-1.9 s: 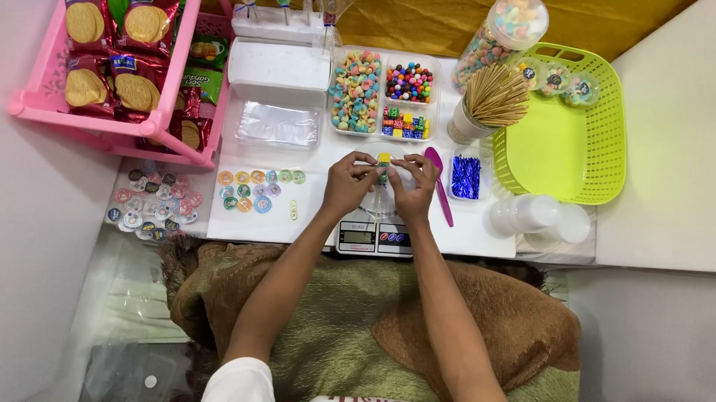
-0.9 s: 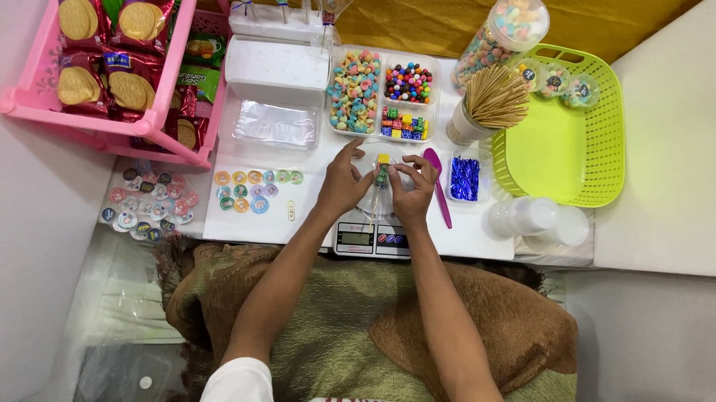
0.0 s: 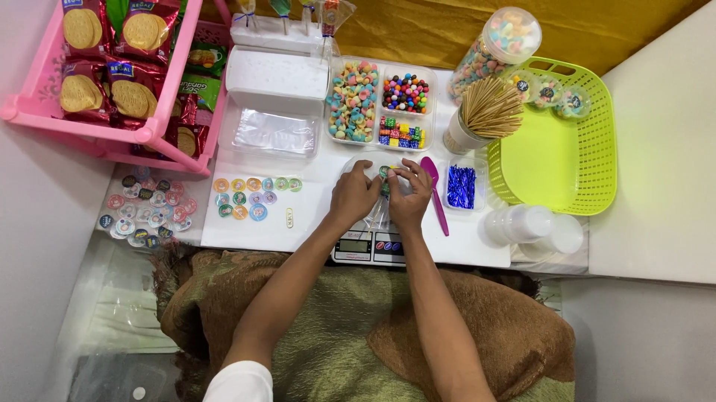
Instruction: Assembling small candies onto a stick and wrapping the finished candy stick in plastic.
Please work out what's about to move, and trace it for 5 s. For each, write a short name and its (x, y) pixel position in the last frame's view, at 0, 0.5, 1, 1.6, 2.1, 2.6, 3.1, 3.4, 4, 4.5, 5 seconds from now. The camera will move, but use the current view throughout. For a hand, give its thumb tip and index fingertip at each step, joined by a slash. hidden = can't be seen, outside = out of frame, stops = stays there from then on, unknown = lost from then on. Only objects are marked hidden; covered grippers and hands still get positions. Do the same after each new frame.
left hand: (377, 180)/(369, 166) (380, 175)/(383, 181) (382, 169)/(383, 166) (384, 170)/(382, 164) (388, 172)/(383, 162) (390, 177)/(385, 166) (391, 176)/(388, 163) (391, 178)/(389, 164) (397, 191)/(392, 161) (394, 187)/(388, 158) (389, 177)/(387, 159)
right hand: (388, 171)/(390, 172) (396, 172)/(398, 173) (393, 171)/(397, 173) (392, 172)/(397, 175) (389, 171)/(405, 164) (398, 173)/(419, 156) (402, 176)/(419, 154) (404, 176)/(420, 151) (402, 173)/(414, 153) stops

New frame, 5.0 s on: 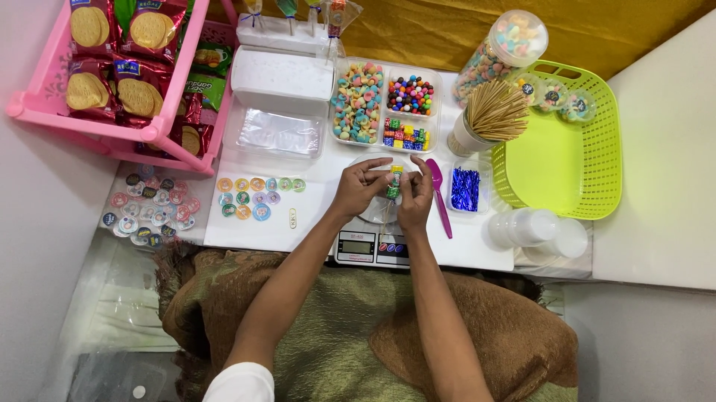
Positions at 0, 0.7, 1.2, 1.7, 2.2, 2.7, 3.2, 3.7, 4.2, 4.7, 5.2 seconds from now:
plastic-wrapped candy stick with yellow and green cubes: (394, 184) (388, 173) (396, 164) (397, 162) (401, 162) (392, 154) (392, 157) (391, 159) stops
left hand: (392, 178)/(390, 160) (389, 173)/(380, 147) (394, 180)/(390, 159) (393, 189)/(390, 175) (393, 193)/(394, 184) (389, 179)/(387, 166) (388, 178)/(386, 171) (387, 181)/(385, 174) (387, 182)/(385, 175) (386, 178)/(387, 179) (388, 180)/(389, 181)
right hand: (405, 175)/(414, 156) (394, 179)/(399, 163) (394, 177)/(401, 165) (396, 176)/(401, 166) (400, 176)/(400, 173) (394, 180)/(394, 174) (393, 176)/(394, 174) (394, 176)/(393, 177) (394, 176)/(392, 177) (393, 175)/(391, 177) (398, 175)/(396, 173)

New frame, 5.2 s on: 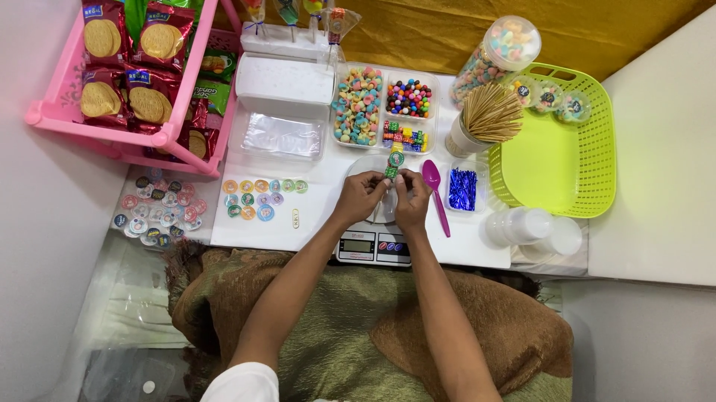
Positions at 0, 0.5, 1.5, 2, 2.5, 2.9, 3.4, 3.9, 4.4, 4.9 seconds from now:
plastic-wrapped candy stick with yellow and green cubes: (393, 166) (399, 173) (396, 186) (393, 188) (393, 188) (394, 190) (395, 191) (403, 175) (299, 21) (308, 14)
left hand: (388, 182)/(389, 183) (391, 192)/(390, 189) (396, 197)/(392, 196) (393, 189)/(392, 193) (393, 186)/(392, 192) (395, 189)/(393, 192) (392, 187)/(394, 191) (396, 196)/(394, 191) (310, 46)/(308, 44) (315, 35)/(313, 26)
right hand: (398, 178)/(396, 175) (406, 174)/(402, 177) (410, 174)/(405, 193) (406, 176)/(402, 196) (403, 178)/(396, 185) (404, 178)/(397, 185) (406, 177)/(399, 185) (429, 177)/(413, 173) (409, 175)/(394, 175) (407, 177)/(394, 179)

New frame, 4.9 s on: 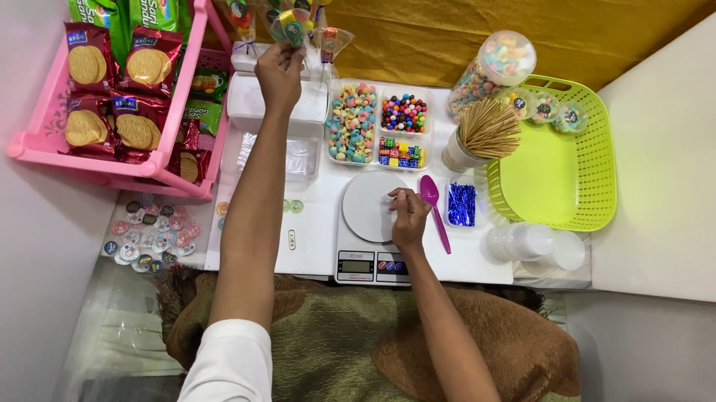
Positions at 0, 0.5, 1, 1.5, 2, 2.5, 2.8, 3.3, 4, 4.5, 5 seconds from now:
plastic-wrapped candy stick with yellow and green cubes: (294, 32) (302, 34) (310, 41) (312, 45) (311, 47) (296, 39) (301, 50) (311, 48) (311, 46) (303, 43) (307, 41)
left hand: (303, 52)/(300, 44) (308, 57)/(306, 52) (313, 62)/(312, 59) (315, 66)/(312, 62) (314, 68)/(312, 63) (310, 70)/(298, 54) (307, 70)/(303, 65) (310, 65)/(310, 57) (315, 69)/(305, 60) (330, 64)/(297, 36) (322, 54)/(308, 43)

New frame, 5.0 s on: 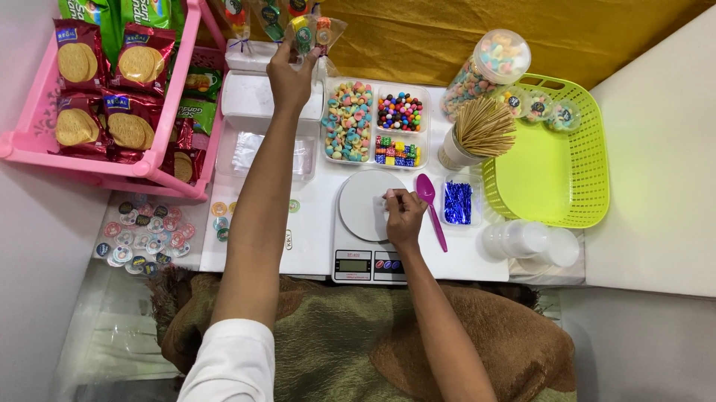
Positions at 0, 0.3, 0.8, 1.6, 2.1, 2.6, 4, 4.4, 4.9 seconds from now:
bare wooden skewer: hidden hidden hidden hidden hidden hidden hidden (517, 133) (410, 206)
left hand: (318, 52)/(304, 42) (320, 57)/(299, 43) (294, 57)/(279, 58) (372, 206)/(374, 196) (373, 208)/(374, 199) (374, 207)/(374, 198) (381, 212)/(377, 199) (380, 210)/(376, 197) (365, 196)/(377, 204)
right hand: (389, 192)/(383, 197) (390, 192)/(384, 197) (390, 192)/(384, 196) (385, 188)/(387, 201) (383, 188)/(387, 208) (384, 189)/(387, 208) (485, 128)/(490, 127) (527, 131)/(531, 124) (418, 208)/(425, 219)

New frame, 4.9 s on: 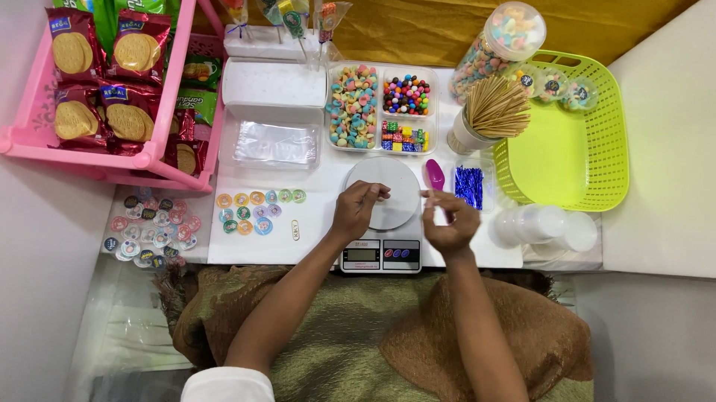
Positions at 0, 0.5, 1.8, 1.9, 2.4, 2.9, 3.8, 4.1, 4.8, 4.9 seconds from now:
bare wooden skewer: (423, 195) (382, 202) (382, 203) (382, 202) (380, 204) stops
green cube candy: hidden hidden hidden hidden hidden hidden hidden (397, 151) (392, 165) (391, 165)
left hand: (376, 186)/(389, 194) (387, 197)/(380, 222) (386, 192)/(385, 201) (387, 193)/(383, 200) (387, 193)/(381, 204) stops
right hand: (432, 197)/(439, 208) (395, 194)/(397, 190) (396, 180)/(393, 192) (394, 180)/(390, 190) (392, 179)/(390, 177) (404, 137)/(407, 139) (413, 126)/(417, 124) (401, 151)/(400, 144) (397, 164)/(395, 155) (395, 165)/(392, 155)

